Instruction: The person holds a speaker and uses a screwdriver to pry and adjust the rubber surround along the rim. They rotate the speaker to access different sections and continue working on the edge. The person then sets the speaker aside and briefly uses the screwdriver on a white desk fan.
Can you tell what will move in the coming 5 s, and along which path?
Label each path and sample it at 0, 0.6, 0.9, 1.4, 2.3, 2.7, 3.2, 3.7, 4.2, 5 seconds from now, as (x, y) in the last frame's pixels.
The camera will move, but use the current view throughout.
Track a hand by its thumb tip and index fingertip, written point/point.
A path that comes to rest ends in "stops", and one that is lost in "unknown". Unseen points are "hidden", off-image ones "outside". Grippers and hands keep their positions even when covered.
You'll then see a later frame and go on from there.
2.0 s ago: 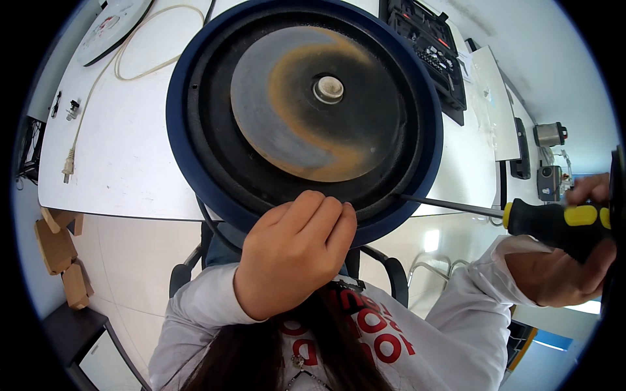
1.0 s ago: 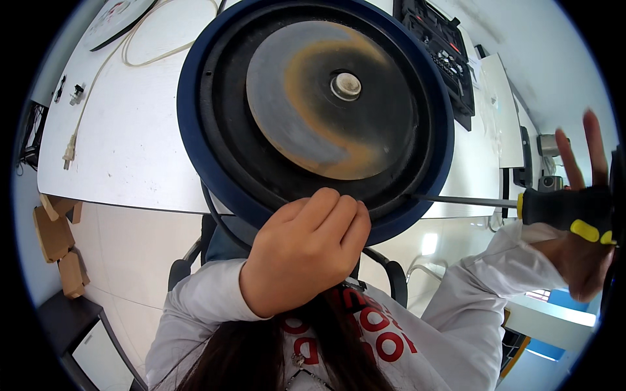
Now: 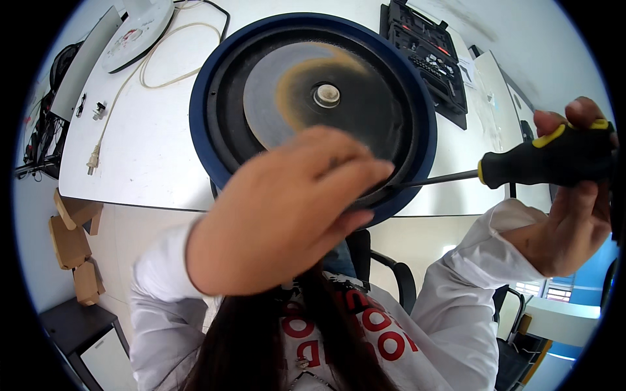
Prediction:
black and yellow screwdriver: (523, 165) (532, 141) (536, 146) (556, 156) (559, 157) (556, 191) (553, 167) (544, 197) (566, 232) (445, 98)
left hand: (353, 223)/(387, 170) (522, 192)/(494, 191) (512, 213)/(497, 197) (527, 246)/(516, 206) (535, 222)/(514, 222) (545, 251)/(527, 222) (503, 246)/(503, 216) (515, 244)/(505, 194) (220, 87)/(228, 67) (220, 213)/(218, 174)

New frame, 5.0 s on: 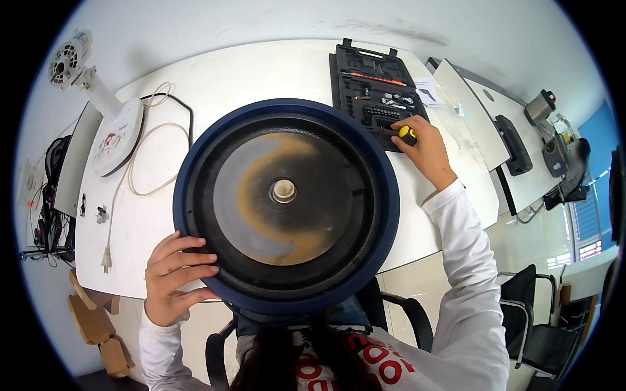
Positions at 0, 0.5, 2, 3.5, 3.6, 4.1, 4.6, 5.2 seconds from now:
black and yellow screwdriver: (408, 135) (403, 128) (397, 141) (315, 108) (314, 105) (310, 99) (347, 50) (369, 45)
round blue-rimmed speaker-like appliance: (286, 203) (270, 209) (278, 211) (281, 213) (281, 213) (277, 209) stops
left hand: (222, 303)/(212, 272) (241, 311)/(230, 285) (234, 318)/(223, 289) (222, 298)/(238, 290) (223, 295)/(238, 288) (245, 297)/(234, 273) (260, 314)/(231, 265) (261, 317)/(231, 266)
right hand: (394, 139)/(396, 128) (390, 132)/(394, 124) (371, 154)/(370, 144) (305, 113)/(299, 104) (302, 113)/(299, 105) (295, 114)/(306, 101) (324, 58)/(330, 40) outside

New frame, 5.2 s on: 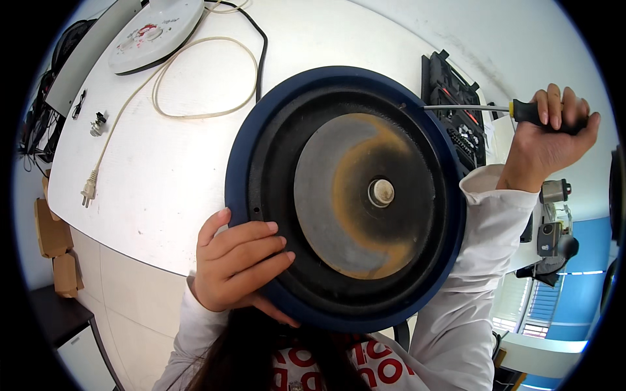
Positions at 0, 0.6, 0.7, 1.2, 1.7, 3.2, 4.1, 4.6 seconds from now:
black and yellow screwdriver: (523, 111) (510, 103) (508, 103) (507, 100) (500, 70) (500, 71) (489, 55) (493, 72)
right hand: (597, 118)/(579, 111) (587, 111)/(568, 103) (586, 110)/(566, 101) (584, 103)/(565, 95) (572, 70)/(545, 23) (549, 60)/(539, 36) (520, 20)/outside (533, 40)/(523, 43)

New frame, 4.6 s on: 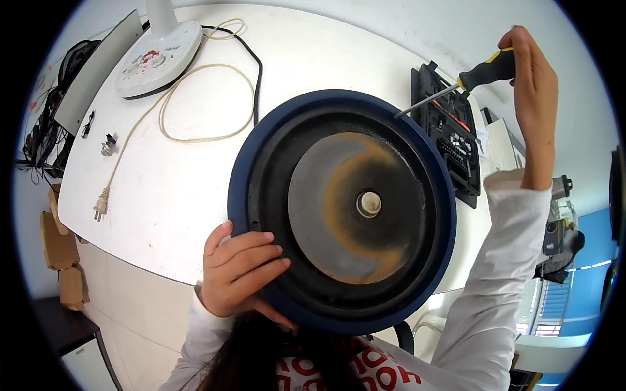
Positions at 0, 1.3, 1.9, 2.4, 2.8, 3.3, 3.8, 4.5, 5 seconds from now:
black and yellow screwdriver: (474, 77) (454, 62) (457, 67) (464, 70) (467, 67) (465, 69) (470, 73) (464, 68) (460, 68)
right hand: (511, 38)/(503, 44) (476, 25)/outside (487, 15)/outside (508, 34)/(488, 15) (494, 34)/(492, 16) (488, 22)/(483, 9) (492, 28)/(499, 40) (514, 42)/(492, 10) (489, 31)/(483, 16)

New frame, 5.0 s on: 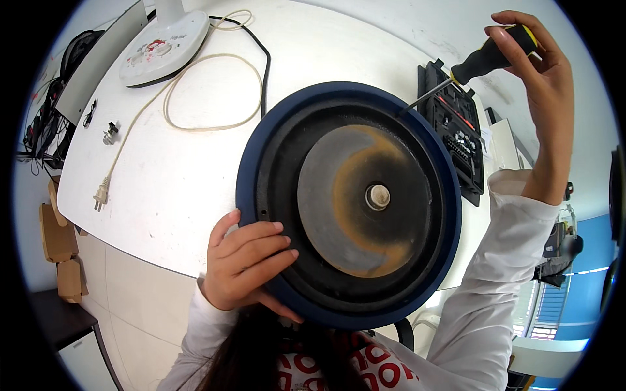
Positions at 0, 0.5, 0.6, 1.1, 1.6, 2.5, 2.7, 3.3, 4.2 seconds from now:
black and yellow screwdriver: (469, 67) (470, 77) (480, 77) (474, 78) (477, 81) (509, 165) (467, 173) (473, 164) (317, 188)
left hand: (303, 314)/(292, 254) (306, 314)/(288, 250) (309, 318)/(279, 244) (267, 289)/(257, 238) (273, 272)/(266, 231) (254, 262)/(248, 216) (255, 264)/(247, 215) (241, 244)/(196, 192) (262, 238)/(248, 198)
right hand: (499, 34)/(493, 19) (515, 61)/(504, 21) (522, 71)/(514, 28) (510, 60)/(523, 29) (498, 64)/(512, 33) (490, 162)/(498, 155) (453, 173)/(464, 162) (459, 160)/(469, 154) (300, 193)/(288, 186)

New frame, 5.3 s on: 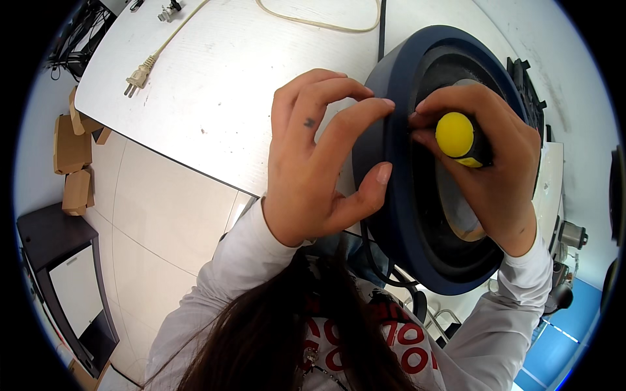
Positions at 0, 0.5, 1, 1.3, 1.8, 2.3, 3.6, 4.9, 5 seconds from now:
black and yellow screwdriver: (461, 139) (459, 141) (454, 143) (459, 148) (447, 148) (446, 145) hidden (600, 120) (596, 136)
left hand: (369, 163)/(383, 107) (369, 162)/(384, 106) (366, 163)/(382, 106) (371, 163)/(375, 105) (365, 165)/(380, 107) (370, 164)/(378, 105) (366, 163)/(375, 108) (367, 148)/(379, 102) (366, 147)/(383, 109)
right hand: (428, 134)/(428, 108) (425, 135)/(429, 116) (424, 133)/(429, 123) (426, 136)/(433, 126) (420, 139)/(426, 125) (419, 142)/(425, 121) unknown

